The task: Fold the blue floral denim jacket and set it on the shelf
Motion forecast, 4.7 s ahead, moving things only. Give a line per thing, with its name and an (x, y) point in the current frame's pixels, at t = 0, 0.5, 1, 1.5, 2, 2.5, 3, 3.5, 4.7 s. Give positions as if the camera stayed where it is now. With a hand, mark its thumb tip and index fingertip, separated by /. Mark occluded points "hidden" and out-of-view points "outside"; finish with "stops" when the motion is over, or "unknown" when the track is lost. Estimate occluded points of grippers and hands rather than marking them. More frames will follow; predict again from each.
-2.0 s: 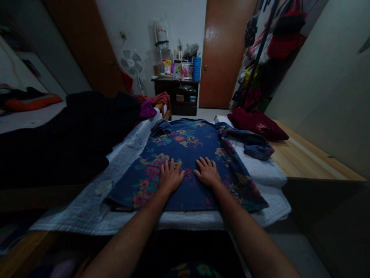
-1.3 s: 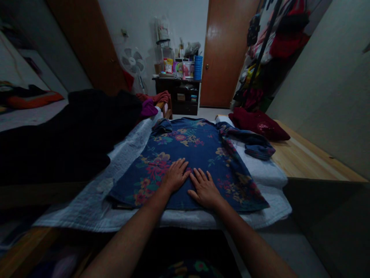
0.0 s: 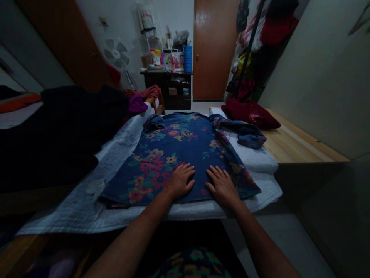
left hand: (194, 181)/(196, 172) (193, 194)/(196, 175) (195, 200)/(193, 175) (190, 201)/(193, 176) (188, 200)/(193, 176) unknown
right hand: (206, 183)/(206, 171) (197, 189)/(195, 176) (205, 193)/(203, 177) (210, 189)/(207, 173) (196, 196)/(197, 177) (205, 195)/(200, 179) (215, 195)/(207, 178) (194, 194)/(197, 172) (212, 193)/(207, 175)

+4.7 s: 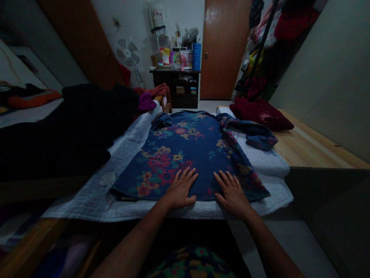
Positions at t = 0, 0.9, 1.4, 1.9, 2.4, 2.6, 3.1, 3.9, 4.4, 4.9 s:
left hand: (194, 198)/(199, 175) (193, 198)/(199, 175) (192, 198)/(199, 175) (192, 198)/(199, 176) (193, 198)/(199, 175) (193, 198)/(199, 175) (193, 199)/(198, 175) (193, 198)/(199, 175) (198, 195)/(197, 174) (186, 175)/(180, 164)
right hand: (218, 193)/(214, 174) (202, 193)/(201, 173) (214, 192)/(212, 174) (224, 192)/(216, 173) (202, 193)/(200, 173) (207, 193)/(203, 173) (219, 192)/(215, 175) (216, 180)/(211, 163) (201, 176)/(198, 166) (201, 176)/(198, 166)

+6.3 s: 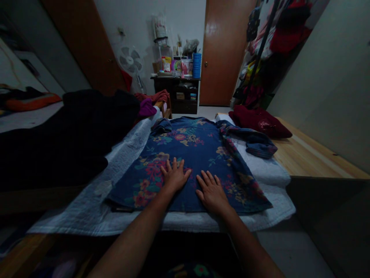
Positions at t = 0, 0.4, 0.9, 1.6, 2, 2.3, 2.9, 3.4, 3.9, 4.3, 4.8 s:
left hand: (190, 170)/(183, 160) (190, 170)/(183, 160) (202, 182)/(199, 169) (201, 182)/(199, 169) (202, 182)/(199, 169) (201, 182)/(199, 169) (201, 182)/(199, 170) (200, 182)/(199, 169) (200, 182)/(199, 170) (199, 183)/(199, 170) (213, 174)/(214, 163)
right hand: (196, 190)/(196, 176) (208, 195)/(210, 179) (208, 190)/(209, 176) (210, 165)/(215, 157) (217, 181)/(218, 169) (221, 190)/(223, 177) (246, 183)/(243, 175) (244, 183)/(243, 182) (244, 166)/(240, 167) (267, 151)/(275, 148) (244, 143)/(245, 130)

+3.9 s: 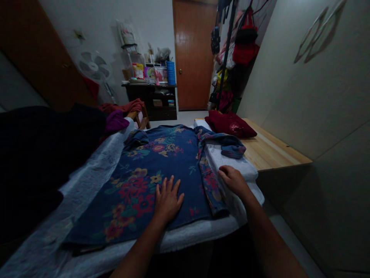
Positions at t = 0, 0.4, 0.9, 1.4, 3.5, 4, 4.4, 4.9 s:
left hand: (181, 194)/(179, 181) (180, 194)/(179, 181) (193, 183)/(193, 172) (198, 162)/(192, 156) (141, 157)/(127, 155) (188, 174)/(186, 164) (186, 176)/(188, 171) (189, 178)/(186, 170)
right hand: (219, 171)/(217, 172) (238, 152)/(244, 148) (218, 148)/(217, 136) (203, 173)/(202, 156) (190, 185)/(186, 181) (193, 184)/(194, 172) (194, 198)/(194, 181) (201, 207)/(197, 195)

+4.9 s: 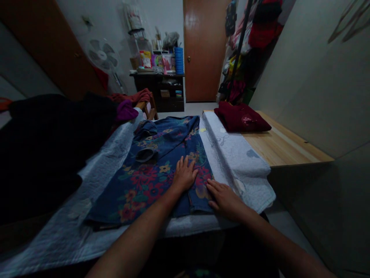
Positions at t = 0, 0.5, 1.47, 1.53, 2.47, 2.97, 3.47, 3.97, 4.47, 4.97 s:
blue floral denim jacket: (167, 163) (168, 164) (165, 161) (166, 161) (166, 162) (166, 161) (166, 158) (166, 158) (166, 156) (166, 154)
left hand: (197, 170)/(194, 161) (194, 170)/(193, 162) (144, 131)/(145, 135) (140, 130)/(142, 135) unknown
right hand: (209, 199)/(205, 186) (193, 157)/(195, 149) (192, 150)/(194, 143) (192, 150)/(194, 143) (191, 150)/(194, 143) (192, 150)/(194, 143) (192, 150)/(193, 143) (194, 148)/(194, 142) (196, 131)/(194, 130) (202, 119)/(197, 116)

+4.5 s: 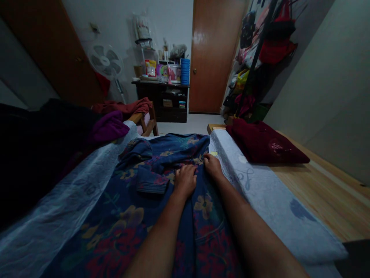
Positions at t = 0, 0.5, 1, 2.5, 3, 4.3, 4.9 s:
left hand: (195, 176)/(198, 167) (193, 173)/(189, 162) (194, 173)/(190, 163) (191, 170)/(181, 160) (192, 171)/(182, 161) (185, 169)/(189, 167) (184, 167)/(188, 164)
right hand: (205, 158)/(203, 155) (213, 141)/(206, 136) (204, 139)/(205, 138) (203, 142)/(203, 142) (208, 142)/(207, 139) (194, 166)/(199, 158) (190, 188)/(190, 176)

